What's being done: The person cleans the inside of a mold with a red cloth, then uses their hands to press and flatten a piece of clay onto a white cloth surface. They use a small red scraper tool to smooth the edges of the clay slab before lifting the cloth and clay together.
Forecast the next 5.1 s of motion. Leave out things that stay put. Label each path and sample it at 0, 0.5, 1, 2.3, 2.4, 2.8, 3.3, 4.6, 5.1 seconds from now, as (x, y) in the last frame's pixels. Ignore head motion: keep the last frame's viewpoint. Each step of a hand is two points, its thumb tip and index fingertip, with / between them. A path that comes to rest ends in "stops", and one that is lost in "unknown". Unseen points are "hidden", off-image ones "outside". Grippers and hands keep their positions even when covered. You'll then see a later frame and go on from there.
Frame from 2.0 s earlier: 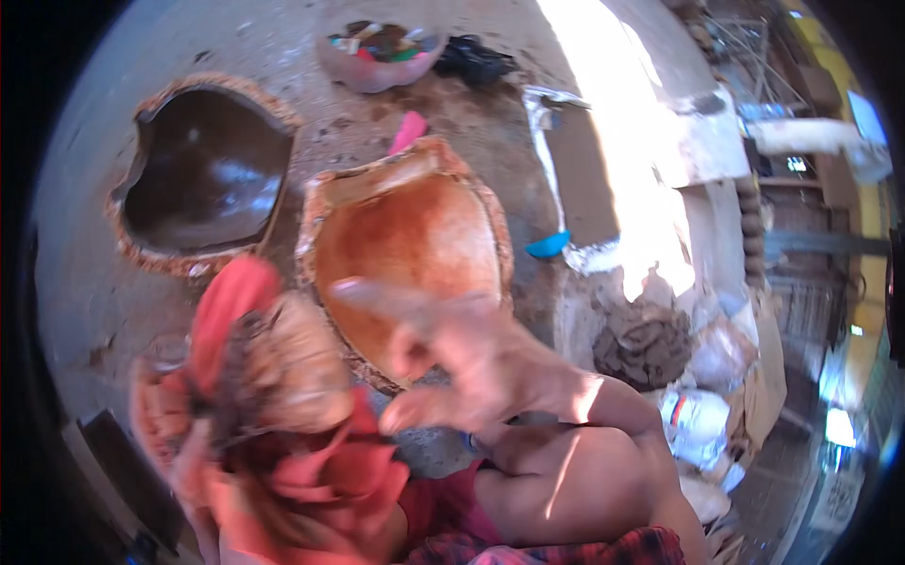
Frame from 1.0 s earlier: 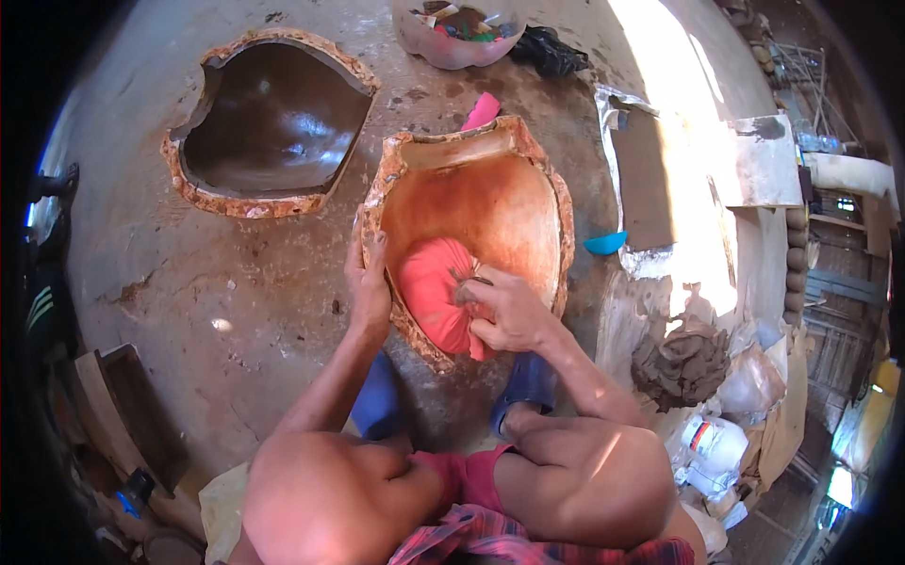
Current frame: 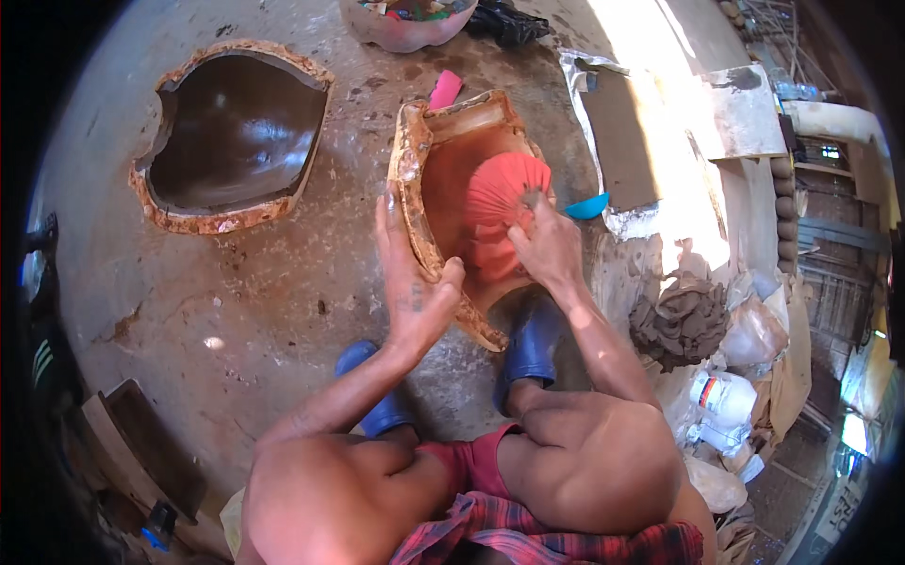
red cloth bundle: (503, 209) (494, 280) (475, 206) (262, 347) (272, 362) (213, 400) (214, 418) stops
empty orange mold half: (464, 215) (461, 214) (430, 222) (468, 212) (468, 212) (468, 212) (447, 235) (419, 265) (419, 265)
left hand: (448, 261)/(388, 191) (424, 282)/(365, 212) (416, 289)/(353, 222) (358, 453)/(335, 363) (404, 482)/(401, 402) (400, 506)/(419, 470) (391, 282)/(353, 233) (405, 216)/(448, 148) (512, 213)/(535, 180)
right hand: (517, 227)/(532, 196) (513, 269)/(521, 242) (493, 194)/(508, 163) (293, 412)/(256, 371) (324, 346)/(297, 297) (553, 227)/(581, 208) (528, 250)/(553, 236) (602, 240)/(602, 234) (571, 224)/(586, 222)

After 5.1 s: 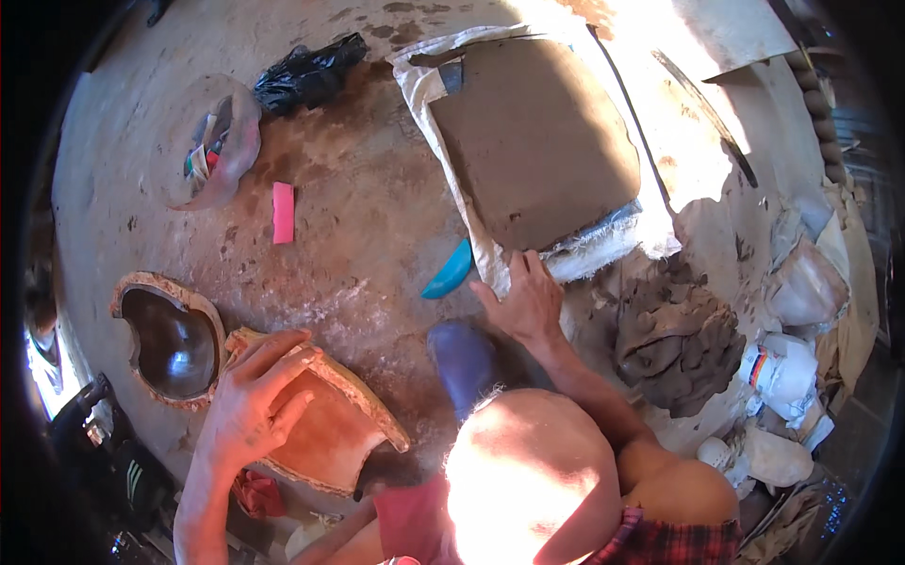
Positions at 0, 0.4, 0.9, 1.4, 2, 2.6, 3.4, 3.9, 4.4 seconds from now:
teal half-moon scraper: (450, 271) (423, 296) (315, 286) stops
clay slab on white cloth: (534, 144) (535, 143) (523, 146) (524, 150) (502, 154) (523, 144) (507, 154) stops
left hand: (303, 402)/(312, 360) (346, 410)/(355, 372) (500, 278)/(475, 276) (487, 280)/(479, 276) (503, 269)/(492, 227) (552, 267)/(540, 224) (497, 275)/(463, 235) (484, 278)/(446, 239) (496, 278)/(460, 236)
right hand: (481, 285)/(509, 268) (419, 286)/(437, 259) (577, 32)/(607, 5) (609, 105)/(635, 83) (580, 69)/(626, 55) (542, 38)/(576, 15) (485, 135)/(512, 96) (451, 137)/(480, 92) (449, 183)/(464, 137)

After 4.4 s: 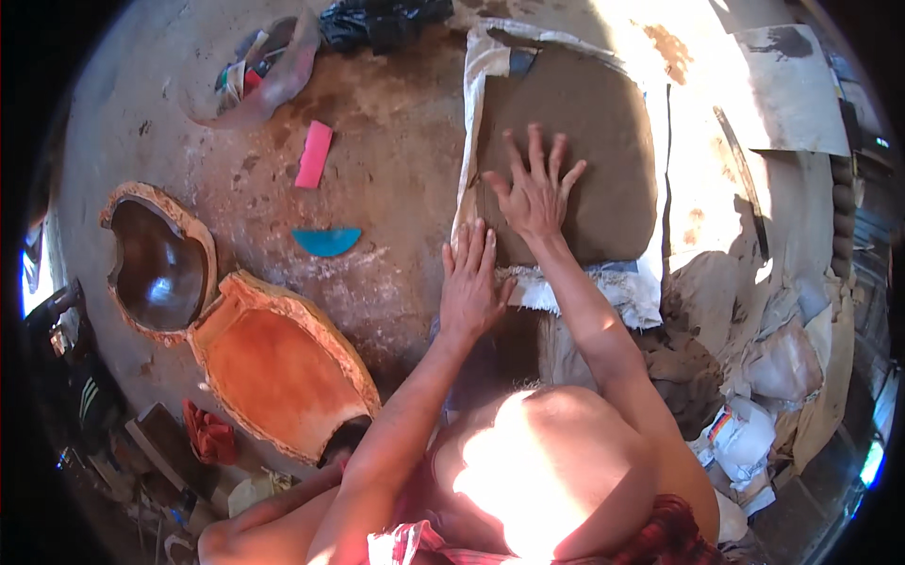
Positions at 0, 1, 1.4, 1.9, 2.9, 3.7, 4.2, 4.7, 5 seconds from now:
right hand: (493, 174)/(520, 133) (518, 222)/(521, 216) (628, 205)/(635, 205) (517, 226)/(525, 222) (606, 146)/(645, 137) (495, 184)/(541, 141) (628, 130)/(664, 118) (677, 135)/(707, 132) (671, 121)/(710, 123)

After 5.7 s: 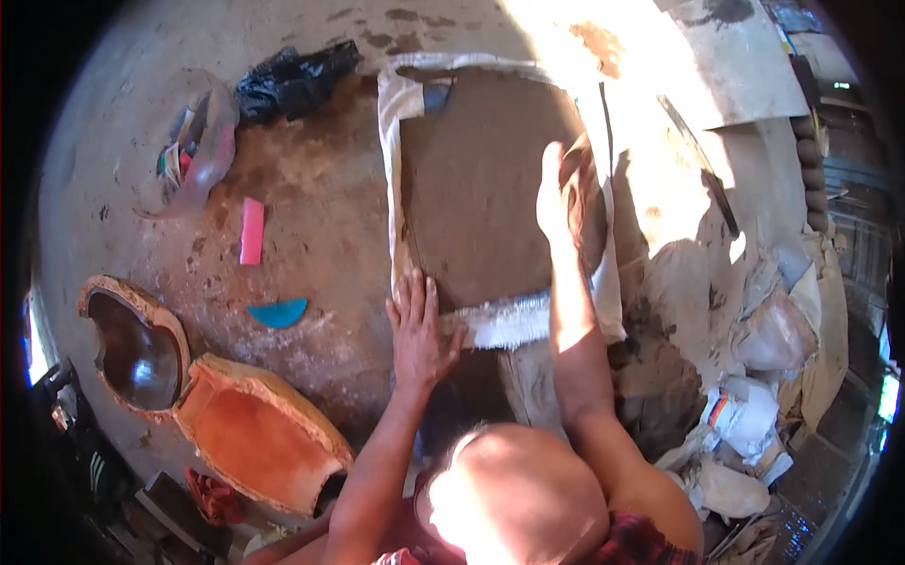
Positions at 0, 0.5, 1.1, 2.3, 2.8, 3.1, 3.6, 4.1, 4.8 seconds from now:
clay slab on white cloth: (499, 194) (499, 194) (499, 194) (499, 194) (513, 191) (522, 184) (515, 187) stops
lump of clay: hidden hidden (681, 385) (683, 257) (441, 164) stops
left hand: (462, 325)/(431, 275) (463, 317)/(439, 269) (464, 316)/(443, 273) (453, 290)/(426, 254) (423, 265)/(399, 236) (440, 285)/(413, 248) (502, 279)/(474, 239) unknown
right hand: (530, 153)/(581, 136) (519, 211)/(560, 188) (655, 375)/(697, 378) (686, 264)/(711, 216) (509, 159)/(527, 157) (380, 135)/(424, 63) (385, 127)/(407, 63) (377, 77)/(417, 26) (426, 120)/(472, 73)

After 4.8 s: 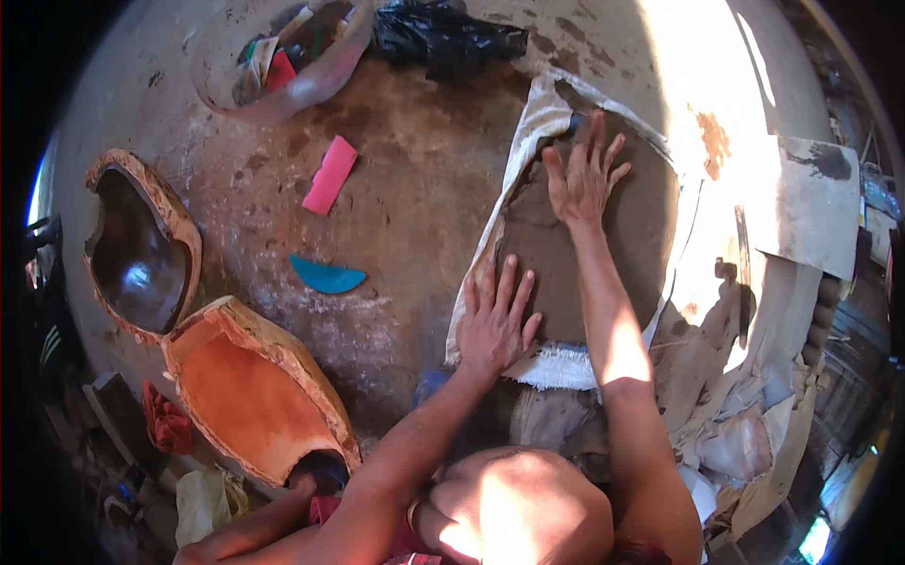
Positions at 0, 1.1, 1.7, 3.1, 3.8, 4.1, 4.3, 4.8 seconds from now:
lump of clay: hidden hidden hidden hidden (645, 479) (645, 486) (644, 494) (730, 500)
right hand: (555, 139)/(609, 114) (519, 109)/(554, 72) (535, 126)/(598, 89) (651, 396)/(706, 399) (637, 461)/(648, 473) (642, 466)/(646, 470) (648, 474)/(650, 475) (732, 469)/(731, 458)

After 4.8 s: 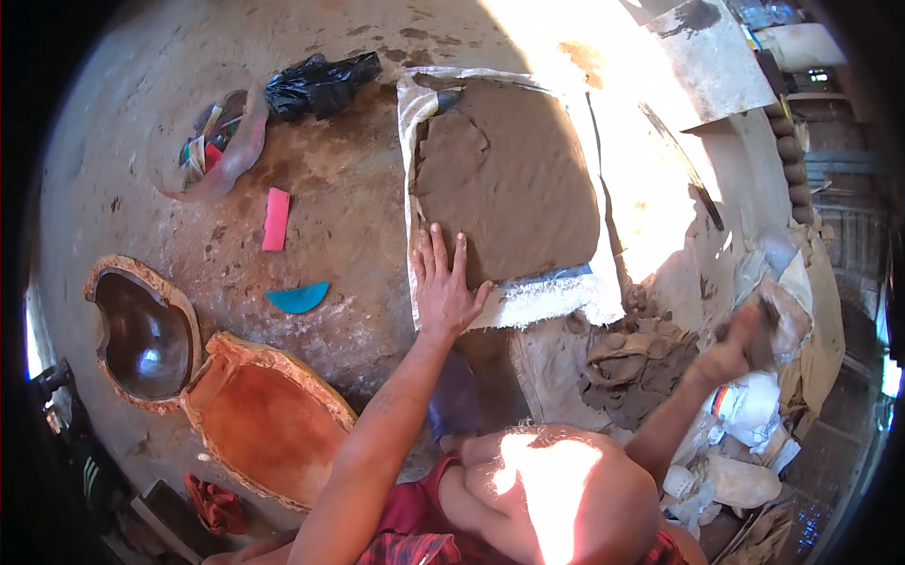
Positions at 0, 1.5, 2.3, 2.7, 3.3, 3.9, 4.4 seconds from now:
lump of clay: (754, 332) hidden (429, 99) (429, 99) (429, 99) hidden hidden
left hand: (488, 284)/(460, 233) (490, 248)/(466, 213) (490, 246)/(465, 211) (489, 253)/(465, 218) (495, 251)/(471, 216) (490, 241)/(465, 204) (490, 245)/(466, 210)
right hand: (746, 312)/(739, 305) (442, 89)/(481, 54) (457, 53)/(487, 31) (465, 36)/(502, 20) (455, 96)/(474, 72) (442, 75)/(476, 38) (422, 77)/(454, 43)

